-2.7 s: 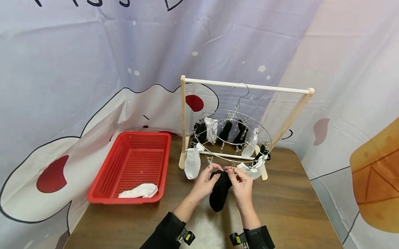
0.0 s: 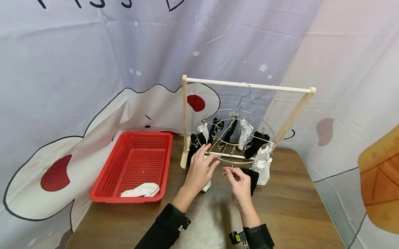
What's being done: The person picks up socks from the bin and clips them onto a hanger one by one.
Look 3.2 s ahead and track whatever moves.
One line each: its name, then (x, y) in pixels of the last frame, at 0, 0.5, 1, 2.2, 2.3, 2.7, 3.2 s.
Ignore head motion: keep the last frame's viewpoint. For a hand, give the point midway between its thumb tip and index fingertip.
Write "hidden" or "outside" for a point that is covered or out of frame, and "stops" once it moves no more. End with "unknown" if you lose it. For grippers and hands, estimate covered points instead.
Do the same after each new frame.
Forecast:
white sock: (142, 190) (142, 190) hidden (182, 171) (195, 178) (216, 182) (224, 186)
left hand: (220, 160) (170, 161) unknown

